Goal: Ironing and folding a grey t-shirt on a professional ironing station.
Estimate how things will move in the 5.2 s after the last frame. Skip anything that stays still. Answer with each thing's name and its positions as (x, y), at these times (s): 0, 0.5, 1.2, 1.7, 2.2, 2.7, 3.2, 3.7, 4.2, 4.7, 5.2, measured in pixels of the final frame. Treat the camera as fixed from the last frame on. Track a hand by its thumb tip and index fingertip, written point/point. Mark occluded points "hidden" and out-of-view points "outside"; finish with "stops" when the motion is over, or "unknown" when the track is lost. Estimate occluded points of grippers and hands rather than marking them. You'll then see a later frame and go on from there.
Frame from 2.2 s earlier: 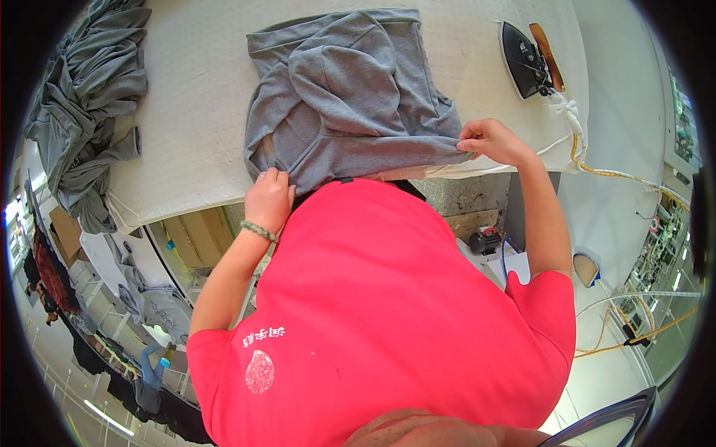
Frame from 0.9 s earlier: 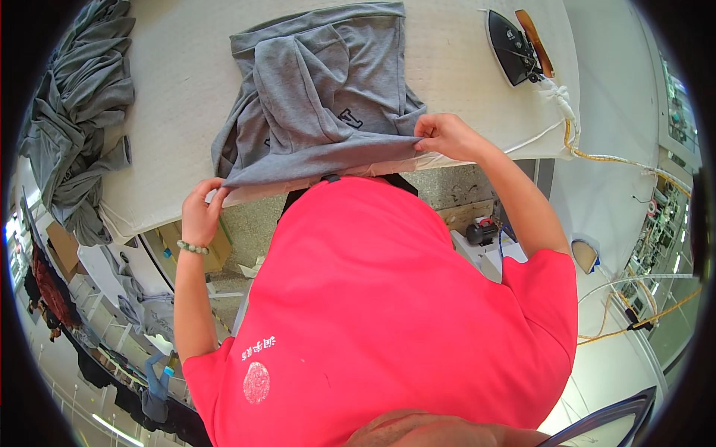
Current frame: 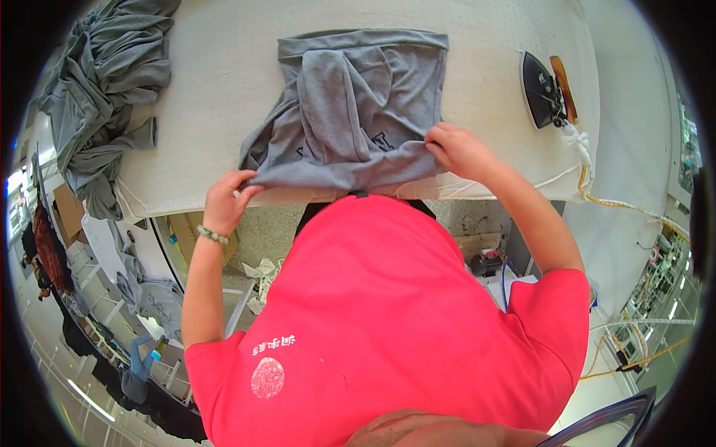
grey hooded shirt with MERCI print: (352, 112) (334, 101) (314, 48) (265, 64) (531, 60) (391, 38) (376, 55) (352, 76) (361, 74) (363, 66) (374, 62)
left hand: (252, 182)/(251, 174) (223, 173)/(221, 163) (115, 51)/(109, 28) unknown
right hand: (430, 142)/(433, 136) (368, 75)/(360, 74) unknown

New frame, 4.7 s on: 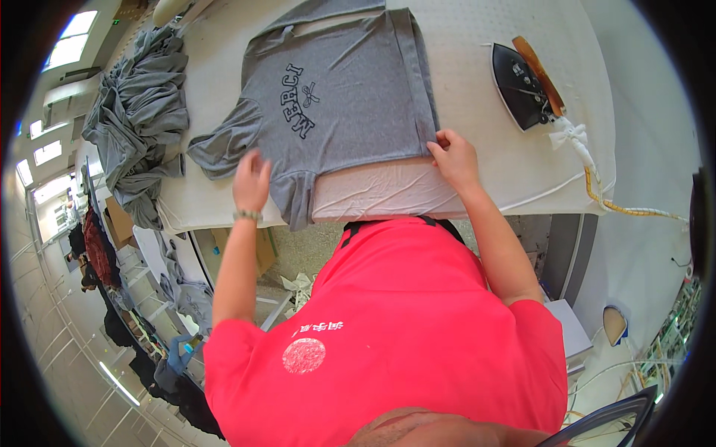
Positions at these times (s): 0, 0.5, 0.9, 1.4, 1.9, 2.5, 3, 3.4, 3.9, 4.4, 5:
grey hooded shirt with MERCI print: (330, 101) (340, 95) (346, 90) (326, 101) (308, 112) (313, 110) (319, 107) (318, 101) (319, 91) (335, 99) (351, 99)
left hand: (270, 162)/(259, 151) outside (389, 24)/(414, 24) (307, 29)/(314, 29) (276, 28)/(281, 28) (280, 12)/(290, 12) (297, 3)/(307, 4) (295, 7)/(309, 7) outside (363, 10)/(359, 8) (394, 10)/(389, 7)
right hand: (428, 145)/(435, 141) (423, 162)/(437, 155) (417, 165)/(426, 161) (412, 186)/(414, 184) (415, 180)/(416, 178) (402, 177)/(408, 173) (416, 176)/(423, 172) (414, 175)/(422, 172) (411, 164)/(419, 155) (392, 175)/(398, 180) (423, 174)/(428, 181)

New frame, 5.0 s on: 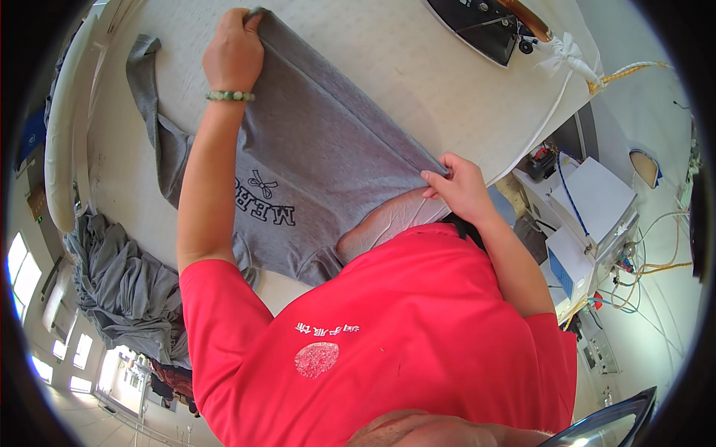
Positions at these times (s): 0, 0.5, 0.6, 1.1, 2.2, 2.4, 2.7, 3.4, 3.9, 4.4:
grey hooded shirt with MERCI print: (302, 151) (309, 153) (303, 150) (290, 162) (299, 156) (297, 158) (306, 166) (296, 169) (300, 177) (303, 179)
left hand: (259, 13)/(249, 13) (278, 19)/(265, 10) (274, 18)/(264, 11) (325, 58)/(298, 34) (332, 58)/(285, 24) (329, 53)/(289, 23) (329, 44)/(286, 18) (429, 131)/(403, 97) (302, 263)/(296, 272) (343, 195)/(331, 188)
right hand: (427, 167)/(435, 169) (431, 159)/(446, 156) (414, 139)/(434, 129) (332, 54)/(346, 44) (282, 16)/(296, 15) (368, 103)/(367, 73) (426, 145)/(429, 110) (258, 67)/(257, 17) (381, 143)/(370, 99) (377, 131)/(359, 115)

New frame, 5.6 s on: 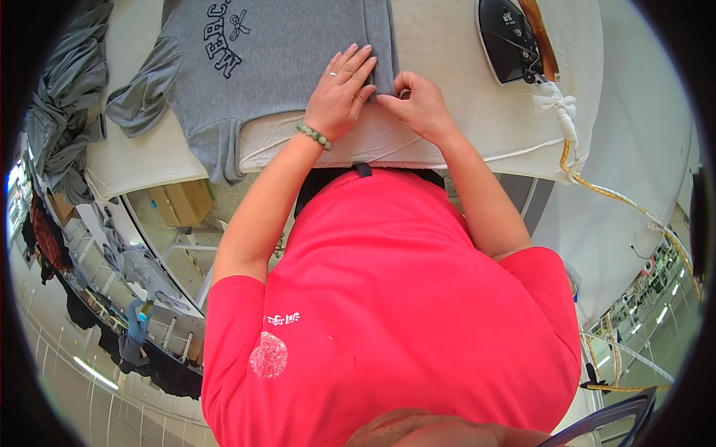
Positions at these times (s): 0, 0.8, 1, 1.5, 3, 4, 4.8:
grey hooded shirt with MERCI print: (274, 56) (267, 50) (266, 37) (268, 34) (267, 24) (270, 13) (275, 18)
left hand: (372, 87)/(374, 58) (371, 94)/(376, 62) (373, 99)/(385, 67) outside outside outside outside
right hand: (380, 97)/(396, 95) (362, 67)/(374, 34) outside outside outside outside outside

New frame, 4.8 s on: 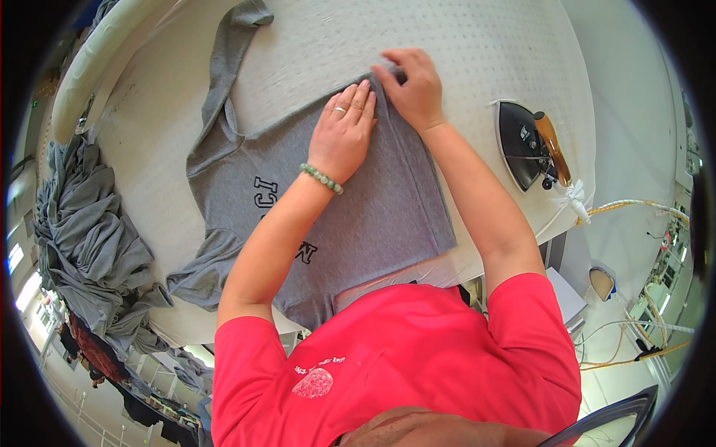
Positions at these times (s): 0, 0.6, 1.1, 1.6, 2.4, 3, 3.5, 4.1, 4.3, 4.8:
left hand: (370, 120)/(372, 95) (390, 124)/(385, 88) (400, 120)/(390, 85) (404, 117)/(389, 82) (348, 92)/(349, 94) (355, 84)/(359, 85) (386, 109)/(393, 90) (397, 132)/(391, 85) (398, 134)/(392, 83) (407, 130)/(393, 85)
right hand: (383, 67)/(391, 64) (398, 75)/(404, 77) (416, 171)/(426, 135) (427, 208)/(436, 184) (400, 149)/(409, 142) (394, 115)/(402, 104) (391, 96)/(391, 90) (425, 188)/(423, 187) (423, 213)/(426, 213) (441, 241)/(451, 224)

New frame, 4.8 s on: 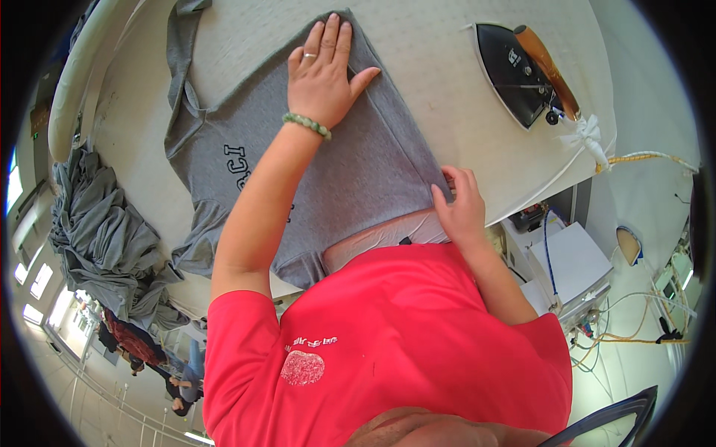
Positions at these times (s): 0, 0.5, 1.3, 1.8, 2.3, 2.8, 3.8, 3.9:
grey hooded shirt with MERCI print: (308, 162) (300, 161) (291, 162) (300, 151) (294, 156) (305, 164) (288, 166) (278, 180)
left hand: (375, 70)/(349, 26) (328, 73)/(319, 40) (355, 61)/(338, 29) (361, 58)/(332, 25) (376, 49)/(341, 17) (425, 127)/(401, 90) (278, 258)/(284, 259) (279, 251)/(283, 254)
right hand: (435, 188)/(444, 169) (323, 62)/(335, 21) (386, 163)/(389, 119) (353, 22)/(363, 13) (364, 27)/(363, 32) (438, 168)/(441, 136) (307, 245)/(288, 244) (274, 266)/(263, 271)

